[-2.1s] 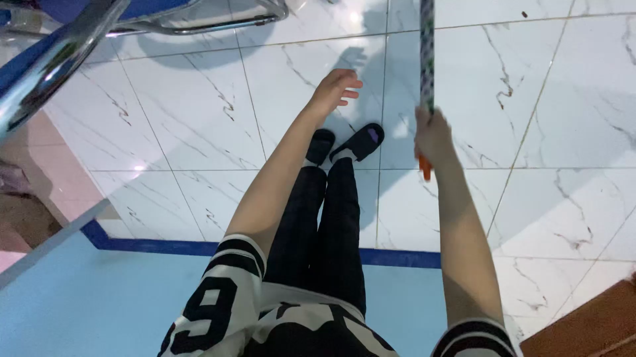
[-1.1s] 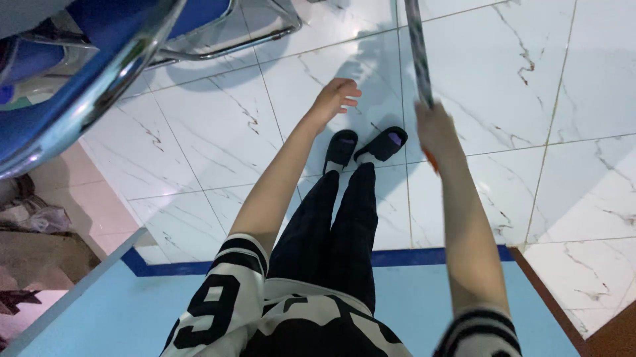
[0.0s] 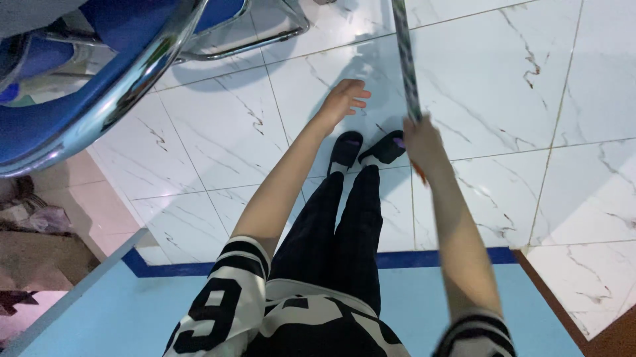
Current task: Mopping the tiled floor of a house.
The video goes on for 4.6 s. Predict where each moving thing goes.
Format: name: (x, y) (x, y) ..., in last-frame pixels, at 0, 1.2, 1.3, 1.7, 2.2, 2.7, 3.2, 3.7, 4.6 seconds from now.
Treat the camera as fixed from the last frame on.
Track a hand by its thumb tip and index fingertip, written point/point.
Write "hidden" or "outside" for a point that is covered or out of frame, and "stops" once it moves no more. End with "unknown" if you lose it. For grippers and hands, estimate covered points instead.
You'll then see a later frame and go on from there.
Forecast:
string mop with patterned handle: (405, 50) (441, 89) (437, 91) (420, 32) (474, 109) (489, 97) (562, 137) (611, 225) outside
left hand: (360, 84)/(363, 83) (430, 99)/(423, 85) (435, 105)/(425, 92) (408, 55)/(407, 54) (427, 111)/(428, 106) (456, 135)/(442, 126) (559, 145)/(545, 138) (584, 195)/(559, 192) (606, 129)/(588, 132)
right hand: (405, 119)/(417, 126) (454, 208)/(457, 214) (450, 212)/(450, 219) (417, 57)/(415, 72) (495, 239)/(494, 245) (470, 184)/(471, 184) (541, 235)/(567, 214) outside outside

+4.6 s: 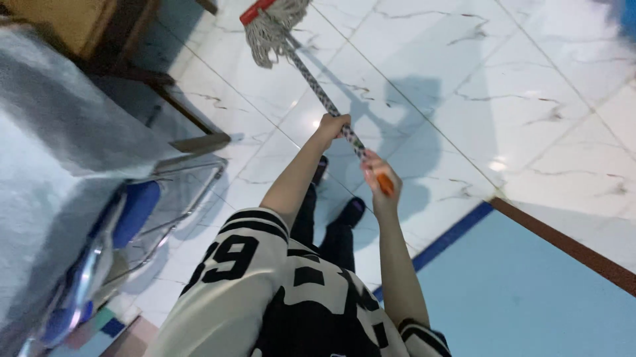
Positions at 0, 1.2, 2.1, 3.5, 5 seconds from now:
string mop with patterned handle: (326, 102) (417, 184) (547, 340) (483, 220) (496, 356)
left hand: (351, 118)/(348, 124) (425, 191)/(413, 201) (545, 329)/(532, 333) (499, 224)/(486, 235) (482, 334)/(467, 336)
right hand: (366, 170)/(368, 175) (464, 299)/(466, 299) outside outside outside

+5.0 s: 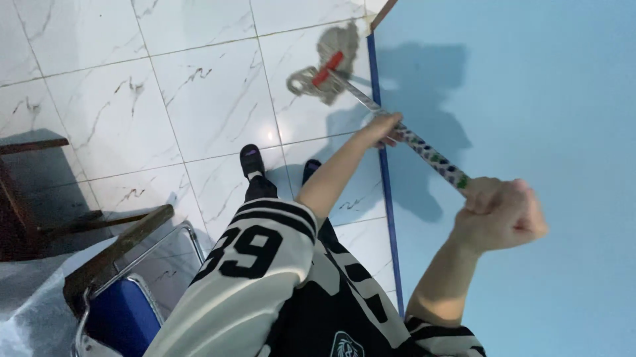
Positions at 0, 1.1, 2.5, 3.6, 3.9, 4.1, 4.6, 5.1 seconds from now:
string mop with patterned handle: (380, 112) (273, 124) (72, 184) (259, 161) (343, 157) (389, 171) (400, 202) (275, 192)
left hand: (401, 114)/(402, 131) (307, 108)/(308, 121) (109, 155)/(119, 163) (292, 143)/(296, 153) (369, 145)/(370, 159) (410, 160)/(410, 174) (426, 183)/(421, 196) (300, 168)/(304, 177)
right hand: (525, 185)/(500, 216) (400, 118)/(398, 146) (46, 150)/(72, 170) (342, 197)/(351, 223) (454, 239)/(446, 262) (517, 274)/(501, 300) (573, 278)/(556, 303) (381, 217)/(377, 233)

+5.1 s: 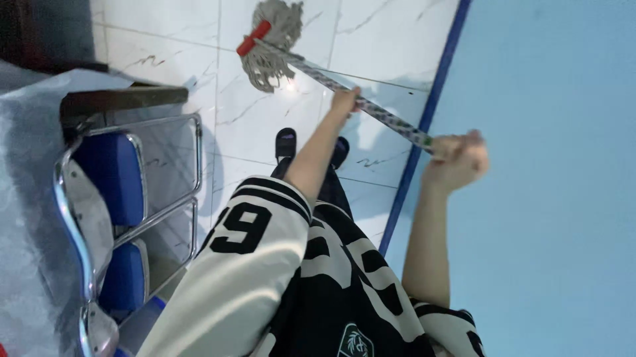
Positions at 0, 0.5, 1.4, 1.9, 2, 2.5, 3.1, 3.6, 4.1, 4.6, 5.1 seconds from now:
string mop with patterned handle: (340, 90) (203, 67) (345, 111) (472, 191) (477, 202) (455, 195) (339, 137) (257, 111) (190, 100) (218, 129) (357, 157)
left hand: (361, 86)/(359, 100) (236, 63)/(240, 75) (359, 109)/(356, 118) (476, 188)/(465, 198) (483, 201)/(474, 210) (473, 185)/(462, 196) (364, 122)/(361, 136) (292, 93)/(294, 105) (229, 87)/(232, 99) (248, 115)/(253, 121) (372, 141)/(371, 153)
right hand: (476, 136)/(461, 153) (259, 84)/(255, 110) (418, 201)/(401, 217) (571, 321)/(542, 336) (599, 337)/(561, 353) (627, 309)/(591, 329) (459, 201)/(447, 221) (338, 143)/(338, 171) (233, 112)/(240, 135) (266, 167)/(271, 189) (431, 253)/(419, 274)

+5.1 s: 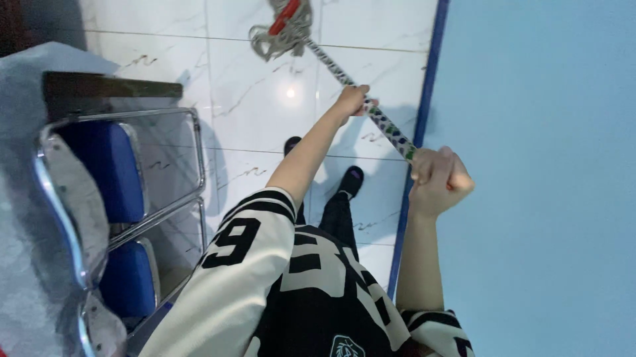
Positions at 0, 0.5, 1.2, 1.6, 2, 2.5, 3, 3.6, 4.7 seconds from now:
string mop with patterned handle: (349, 85) (481, 145) (393, 144) (396, 156) (488, 178) (443, 149) (299, 116) (233, 124) (491, 187)
left hand: (367, 85)/(368, 99) (494, 144)/(486, 151) (403, 124)/(401, 141) (406, 138)/(405, 148) (519, 171)/(509, 186) (479, 142)/(465, 162) (330, 102)/(332, 116) (269, 112)/(269, 121) (510, 183)/(504, 191)
right hand: (444, 150)/(434, 180) outside/(598, 278) (541, 191)/(522, 211) (542, 228)/(524, 234) outside outside/(603, 233) (393, 141)/(396, 150) (280, 149)/(290, 161) (592, 283)/(594, 298)

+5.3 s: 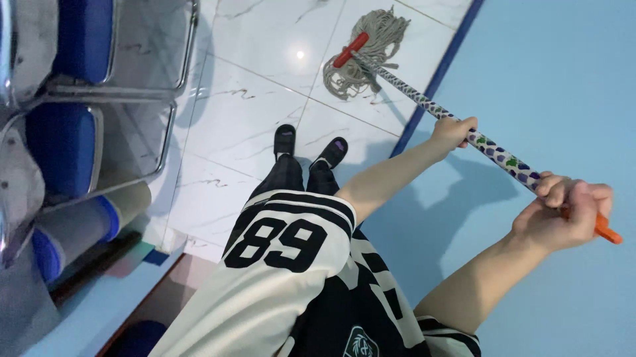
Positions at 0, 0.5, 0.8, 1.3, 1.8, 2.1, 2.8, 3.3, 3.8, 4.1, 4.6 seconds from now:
string mop with patterned handle: (445, 116) (298, 61) (248, 54) (257, 86) (343, 132) (393, 157) (224, 102) (198, 98) (215, 99) (224, 106) (244, 93)
left hand: (476, 125)/(465, 138) (331, 58)/(333, 74) (286, 53)/(289, 65) (293, 84)/(294, 95) (367, 137)/(360, 146) (418, 163)/(409, 171) (259, 89)/(251, 93) (245, 111)/(248, 120) (226, 95)/(221, 97) (216, 92)/(223, 97) (261, 92)/(248, 97)
right hand: (584, 189)/(576, 199) (384, 82)/(387, 92) (309, 60)/(319, 74) (327, 104)/(334, 115) (426, 224)/(423, 239) (473, 268)/(464, 285) (303, 147)/(305, 150) (235, 129)/(234, 123) (226, 110)/(224, 106) (217, 107)/(215, 103) (264, 112)/(261, 106)

